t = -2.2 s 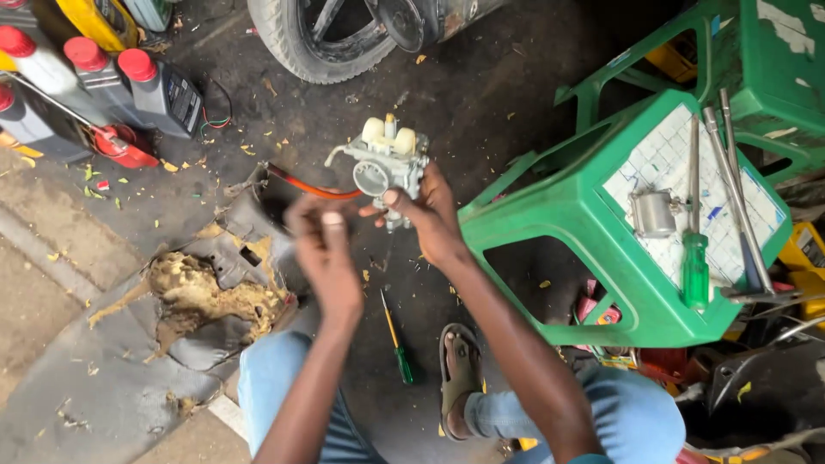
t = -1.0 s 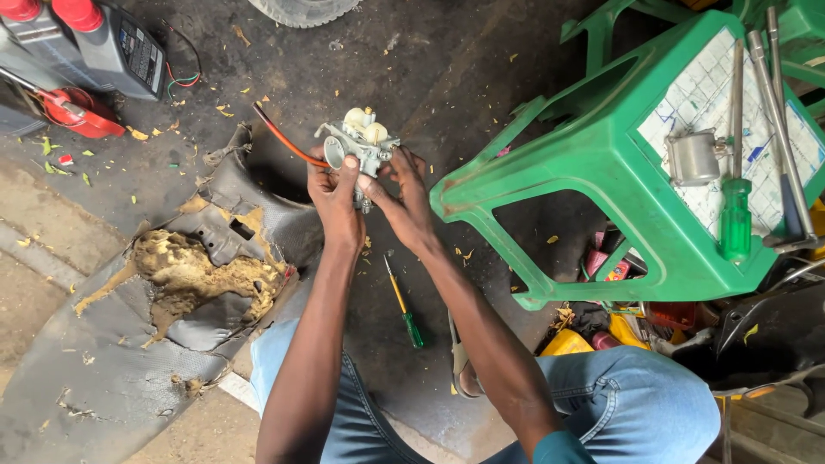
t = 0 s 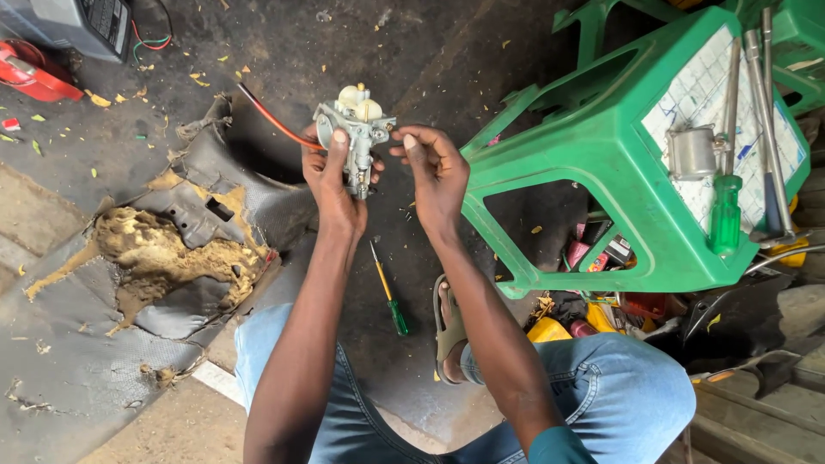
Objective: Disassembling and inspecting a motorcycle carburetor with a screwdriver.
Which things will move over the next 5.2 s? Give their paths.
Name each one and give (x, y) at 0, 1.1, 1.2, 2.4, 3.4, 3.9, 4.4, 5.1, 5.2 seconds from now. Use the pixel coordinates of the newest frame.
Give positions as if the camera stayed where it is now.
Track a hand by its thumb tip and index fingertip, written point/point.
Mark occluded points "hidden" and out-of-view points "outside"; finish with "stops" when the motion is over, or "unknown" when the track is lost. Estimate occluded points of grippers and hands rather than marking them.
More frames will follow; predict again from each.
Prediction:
grey metal carburetor with white floats and red hose: (353, 131) (371, 142) (370, 144) (350, 148) (343, 159) stops
left hand: (338, 130)/(334, 122) (339, 157)/(320, 116) (338, 160)/(319, 115) (292, 165)/(327, 120) (275, 171)/(328, 152) (275, 170)/(322, 143) stops
right hand: (409, 139)/(403, 128) (410, 137)/(404, 136) (409, 139)/(401, 139) (394, 152)/(392, 152) (384, 175)/(389, 169) stops

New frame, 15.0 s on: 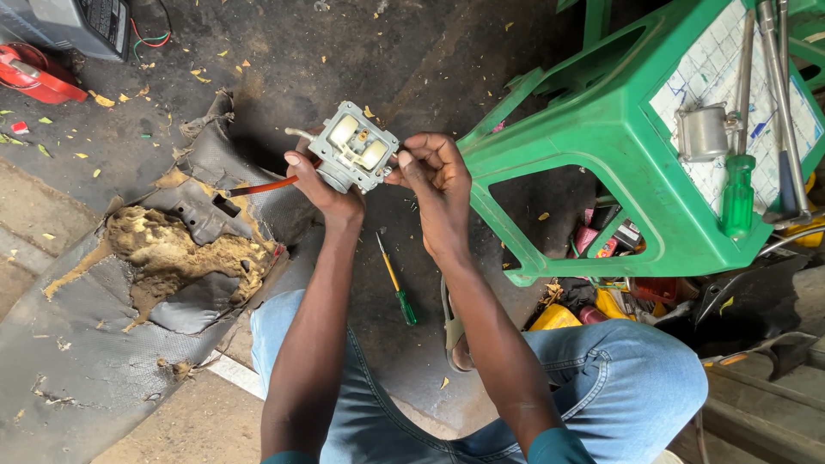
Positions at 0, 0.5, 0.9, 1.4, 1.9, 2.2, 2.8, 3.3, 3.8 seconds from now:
grey metal carburetor with white floats and red hose: (352, 148) (352, 148) (352, 145) (352, 125) (360, 51) (355, 51) (339, 127) stops
left hand: (288, 159)/(332, 130) (290, 158)/(333, 128) (289, 155)/(332, 127) (293, 133)/(336, 117) (309, 40)/(331, 38) (304, 41)/(321, 38) (278, 135)/(315, 117) (280, 135)/(319, 107) (280, 137)/(322, 112)
right hand: (400, 158)/(407, 144) (396, 159)/(407, 146) (393, 160)/(408, 144) (395, 129)/(402, 117) (399, 60)/(410, 53) (398, 57)/(411, 47) (383, 134)/(382, 138) (390, 136)/(388, 136) (391, 138)/(391, 132)

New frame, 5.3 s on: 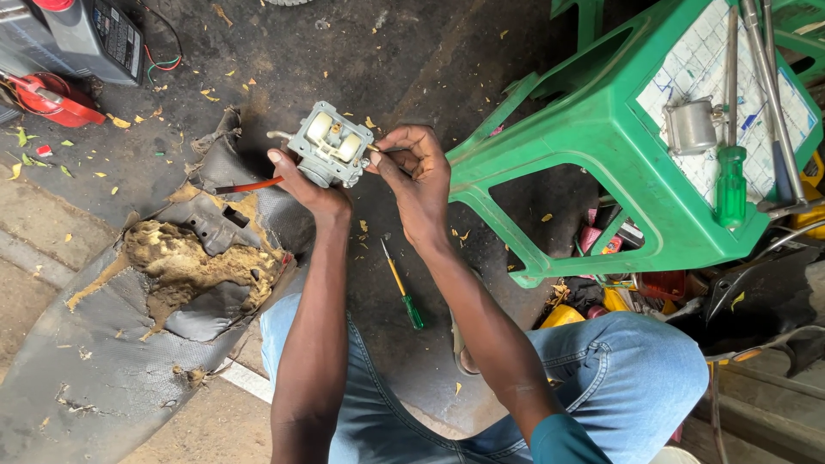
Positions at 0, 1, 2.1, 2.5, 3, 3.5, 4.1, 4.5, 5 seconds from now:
grey metal carburetor with white floats and red hose: (330, 146) (315, 144) (314, 144) (313, 143) (318, 142) (308, 140) (315, 145) stops
small brass needle screw: (374, 148) (404, 148) (408, 160) (407, 160) (398, 156) (382, 157) (368, 148) (354, 141) (352, 140)
left hand: (270, 159)/(306, 138) (257, 157)/(290, 129) (258, 156)/(296, 133) (257, 155)/(295, 133) (259, 147)/(316, 124) (252, 144)/(312, 123) (266, 143)/(323, 127) stops
right hand: (374, 157)/(388, 137) (412, 152)/(398, 134) (420, 163)/(404, 144) (419, 164)/(404, 143) (406, 165)/(405, 158) (389, 164)/(388, 149) (374, 153)/(378, 134) (364, 151)/(365, 132) (363, 151)/(361, 133)

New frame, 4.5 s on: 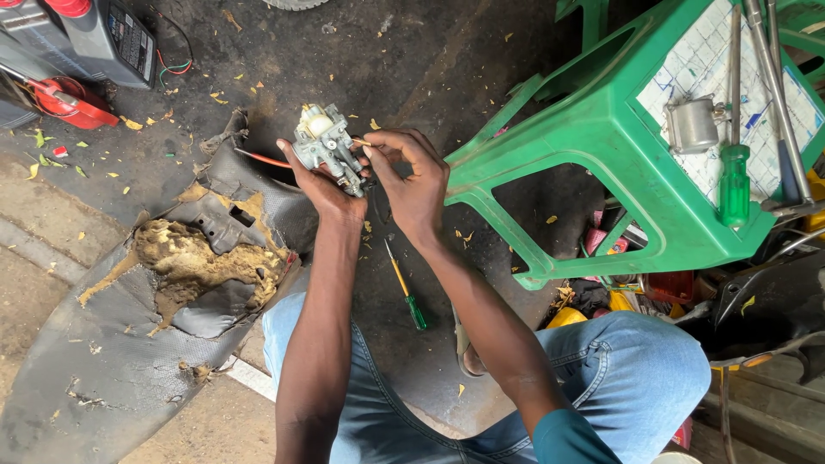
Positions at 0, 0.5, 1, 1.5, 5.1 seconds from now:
right hand: (372, 151)/(372, 133) (370, 151)/(369, 133) (371, 148)/(370, 131) (373, 152)/(376, 137) (707, 388)/(694, 392)

